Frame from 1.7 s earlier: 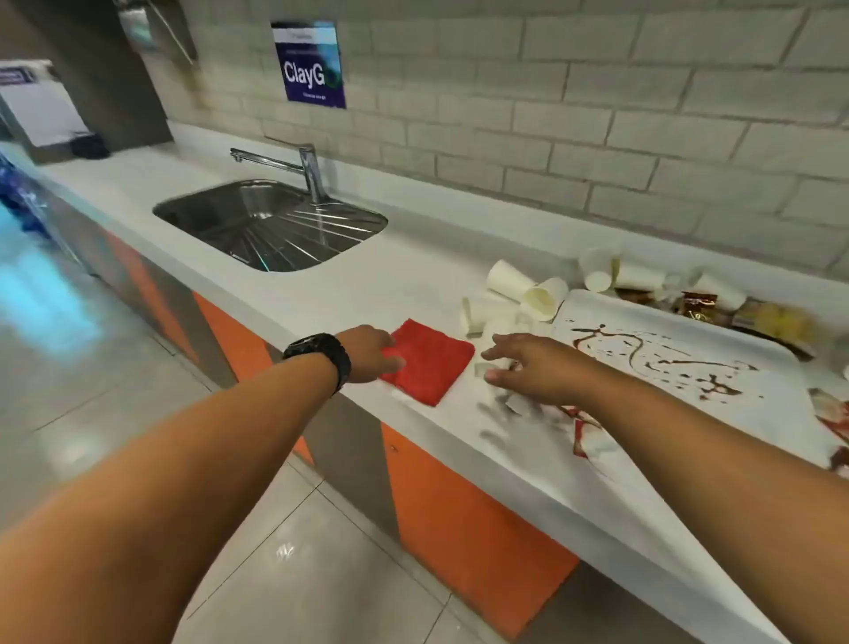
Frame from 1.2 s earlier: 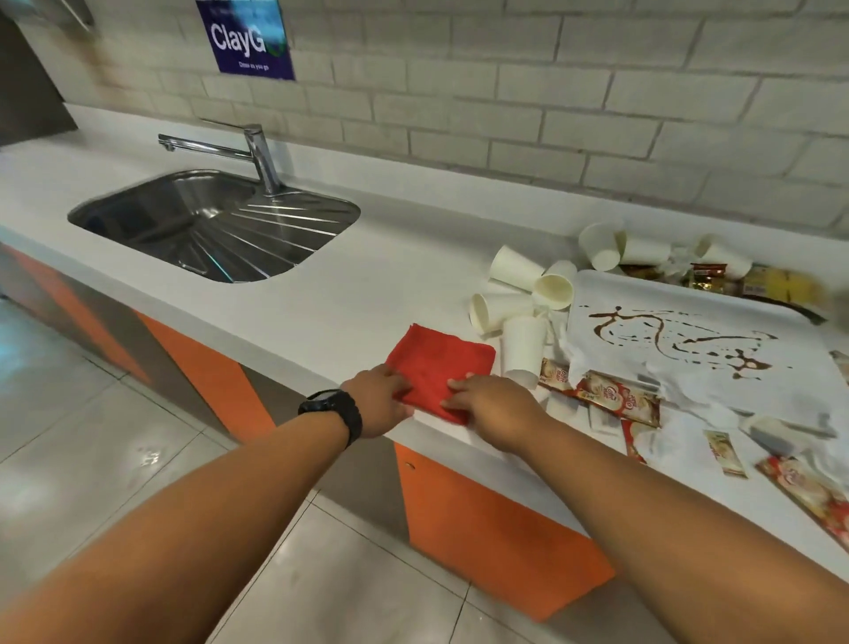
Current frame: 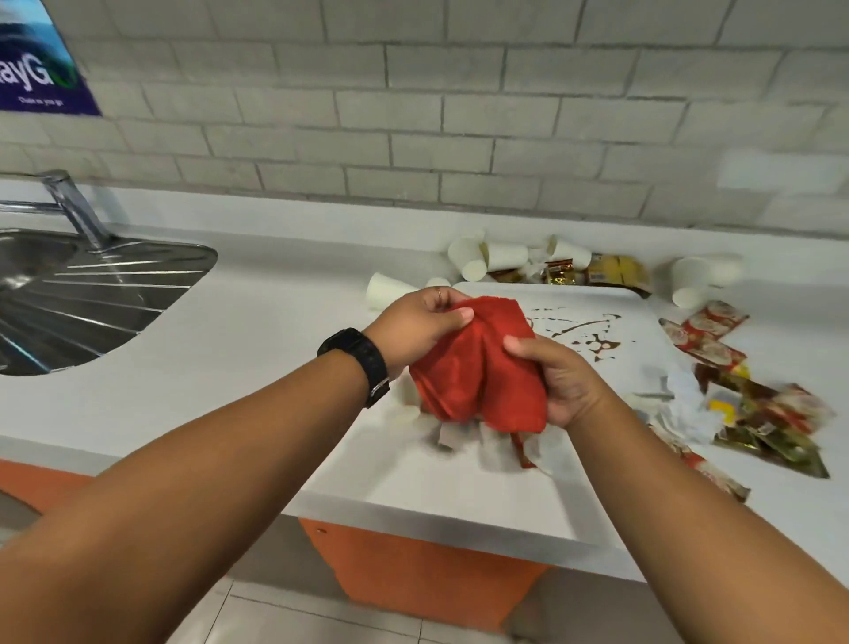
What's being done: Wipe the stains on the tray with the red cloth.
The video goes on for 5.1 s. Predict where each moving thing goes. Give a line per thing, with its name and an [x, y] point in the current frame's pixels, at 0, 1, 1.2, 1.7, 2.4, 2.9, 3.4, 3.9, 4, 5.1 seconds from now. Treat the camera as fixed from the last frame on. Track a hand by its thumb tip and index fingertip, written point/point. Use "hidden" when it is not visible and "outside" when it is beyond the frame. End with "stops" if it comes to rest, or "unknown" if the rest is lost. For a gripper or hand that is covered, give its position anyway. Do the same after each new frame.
red cloth: [483, 368] [546, 339] [546, 339] [538, 340] [540, 332] [534, 320] [520, 321] [510, 328] [511, 325] [519, 330]
left hand: [471, 316]/[475, 313] [500, 369]/[468, 342] [499, 379]/[466, 318] [500, 380]/[467, 316] [501, 376]/[468, 319] [502, 377]/[460, 328] [507, 380]/[458, 321] [504, 378]/[456, 322] [502, 376]/[455, 322] [497, 374]/[455, 323]
right hand: [503, 352]/[467, 337] [533, 318]/[532, 312] [522, 341]/[525, 312] [522, 341]/[504, 324] [525, 341]/[510, 323] [507, 318]/[498, 307] [502, 318]/[489, 308] [499, 336]/[480, 328] [497, 328]/[481, 320] [509, 340]/[492, 329]

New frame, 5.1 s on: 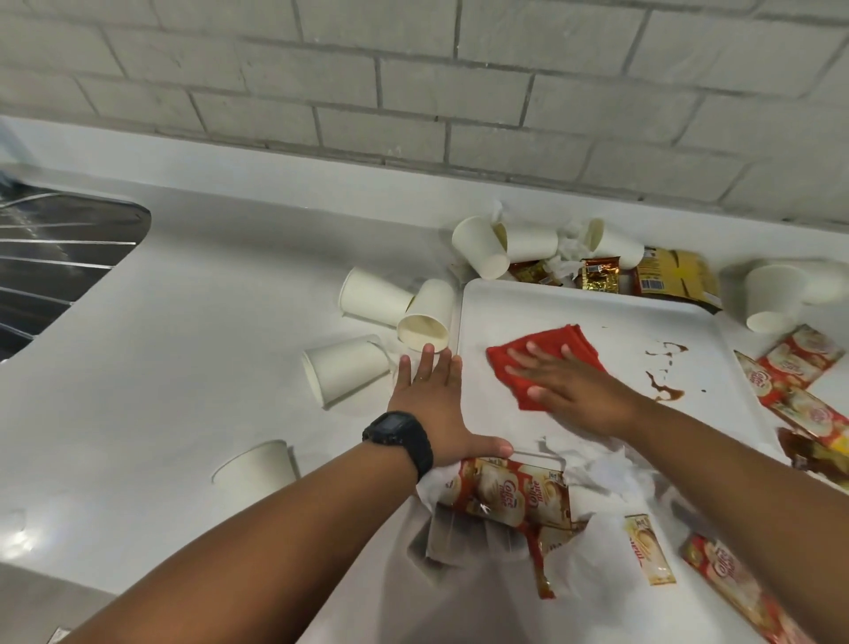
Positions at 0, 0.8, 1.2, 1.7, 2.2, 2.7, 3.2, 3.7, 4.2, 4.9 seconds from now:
red cloth: [544, 365] [578, 388] [615, 385] [664, 376] [643, 373] [615, 347] [677, 351] [639, 398] [708, 354] [615, 410]
left hand: [512, 445]/[457, 351] [510, 449]/[456, 351] [576, 429]/[531, 331] [576, 437]/[536, 343] [574, 436]/[535, 341] [573, 436]/[535, 343] [575, 437]/[536, 344] [575, 436]/[534, 343] [573, 437]/[534, 345] [564, 431]/[533, 340]
right hand: [530, 383]/[507, 361] [566, 414]/[537, 396] [593, 401]/[565, 379] [645, 382]/[619, 356] [627, 389]/[597, 362] [594, 358]/[571, 327] [652, 349]/[632, 314] [632, 423]/[595, 396] [688, 343]/[669, 329] [635, 450]/[581, 444]

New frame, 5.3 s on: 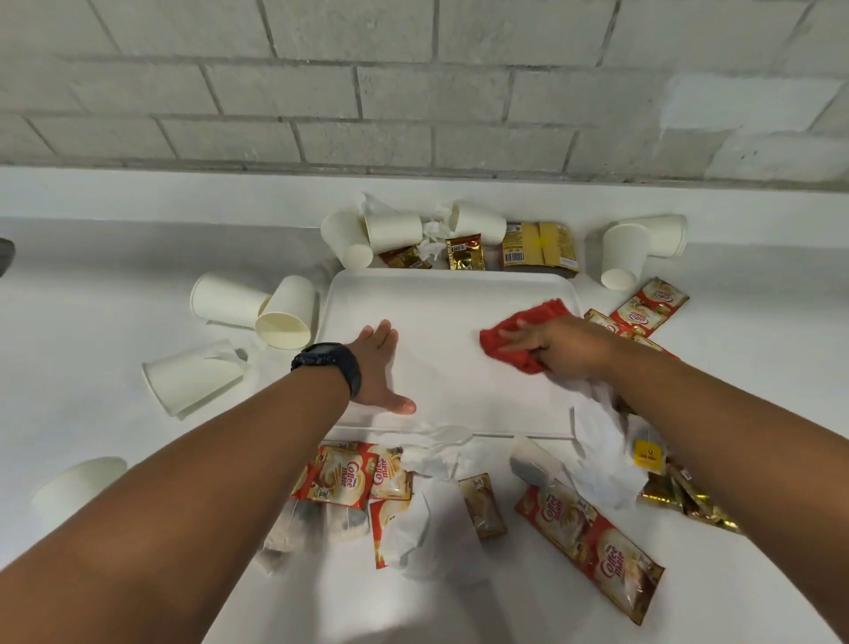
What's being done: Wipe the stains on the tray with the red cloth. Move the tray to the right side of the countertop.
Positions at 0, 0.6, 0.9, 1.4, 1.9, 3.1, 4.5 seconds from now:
red cloth: [527, 335] [483, 355] [494, 348] [425, 367] [424, 351] outside outside
left hand: [415, 406]/[394, 326] [416, 405]/[395, 325] [358, 383]/[360, 342] [354, 395]/[361, 346] [419, 336]/[412, 301] outside [359, 357]/[347, 342]
right hand: [521, 356]/[491, 343] [482, 382]/[447, 368] [494, 342]/[463, 323] [442, 407]/[388, 395] [445, 314]/[426, 288] outside [547, 331]/[550, 338]

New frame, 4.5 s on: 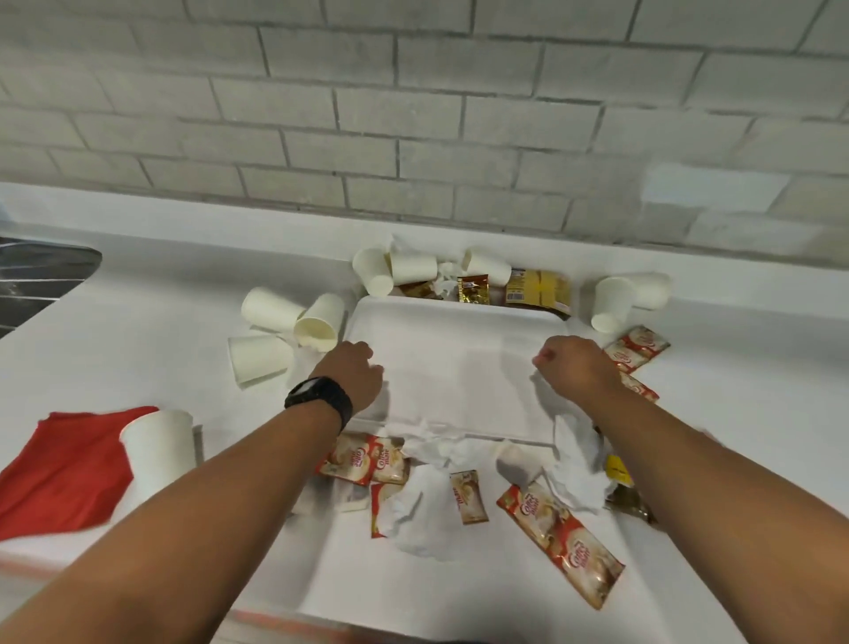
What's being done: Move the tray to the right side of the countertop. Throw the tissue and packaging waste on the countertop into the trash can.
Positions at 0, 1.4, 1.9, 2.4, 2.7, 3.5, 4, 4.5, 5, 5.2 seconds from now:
white plastic tray: [454, 368] [496, 320] [644, 344] [811, 391] [835, 397] [790, 364] [796, 364] [807, 362] stops
right hand: [539, 355]/[542, 363] [638, 346]/[640, 345] [840, 388]/[828, 383] outside outside outside outside [828, 416]/[813, 381] [716, 427]/[700, 403] [679, 437]/[662, 408]

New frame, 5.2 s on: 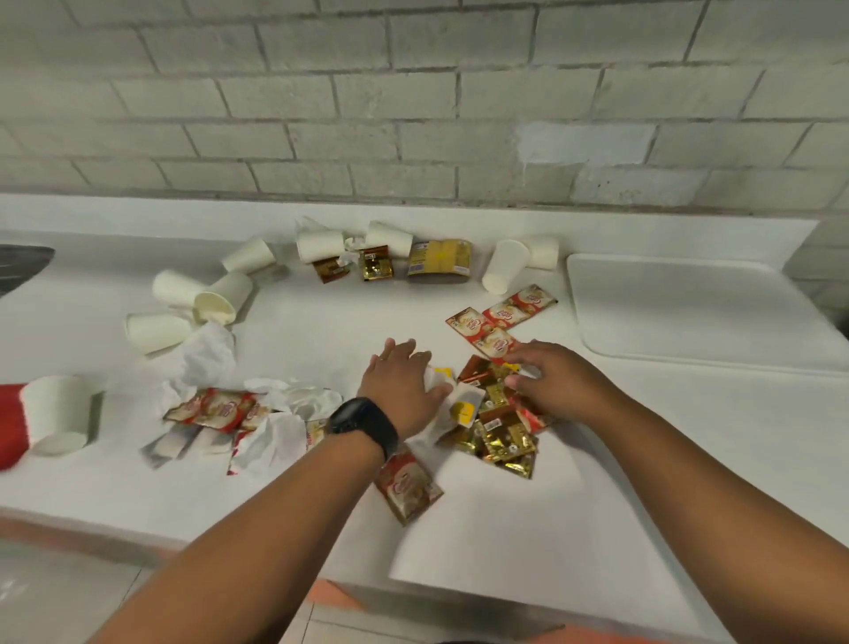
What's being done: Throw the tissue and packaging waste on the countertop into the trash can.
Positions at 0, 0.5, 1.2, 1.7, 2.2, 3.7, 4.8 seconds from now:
crumpled white tissues with small sachet: [276, 436] [287, 429] [302, 419] [288, 423] [290, 442] [386, 460] outside
crumpled white tissue with tea bag: [438, 405] [417, 403] [385, 380] [402, 387] [373, 413] [468, 473] outside
red creamer sachet strip: [405, 481] [405, 481] [405, 481] [405, 481] [405, 481] [447, 531] outside
left hand: [449, 379]/[428, 345] [358, 420]/[352, 377] [282, 433]/[295, 400] [277, 401]/[278, 404] [286, 420]/[284, 392] [388, 427]/[367, 425] outside
right hand: [506, 377]/[501, 354] [393, 428]/[417, 376] [384, 389]/[382, 392] [404, 386]/[392, 365] [368, 423]/[364, 403] [440, 482]/[453, 434] outside

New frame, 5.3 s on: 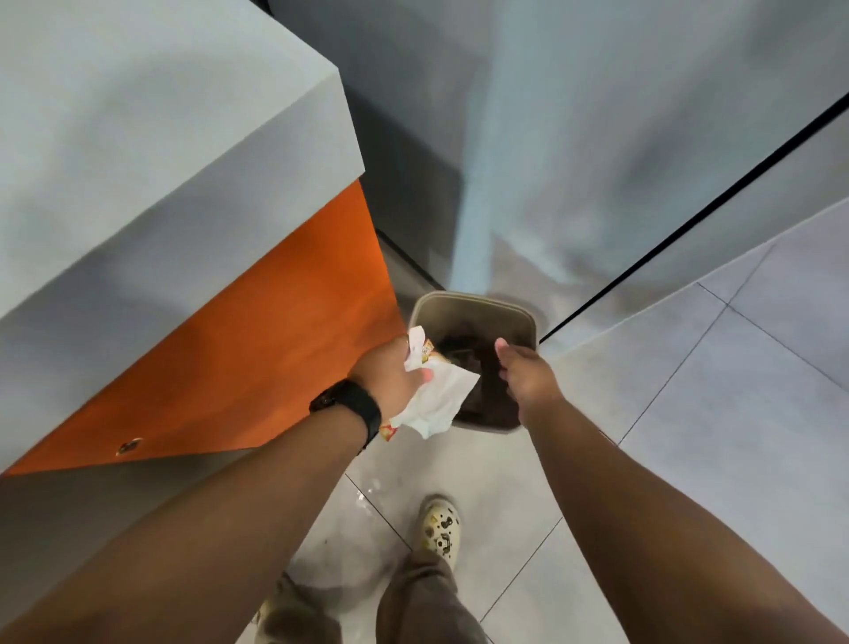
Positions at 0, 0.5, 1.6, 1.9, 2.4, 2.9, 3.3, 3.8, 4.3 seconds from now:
crumpled white tissues with small sachet: [432, 389] [461, 385] hidden hidden hidden hidden hidden hidden hidden
left hand: [429, 367]/[414, 359] [421, 361]/[397, 335] outside outside outside outside outside outside outside
right hand: [494, 339]/[492, 357] [506, 341]/[493, 363] outside outside outside outside outside outside outside

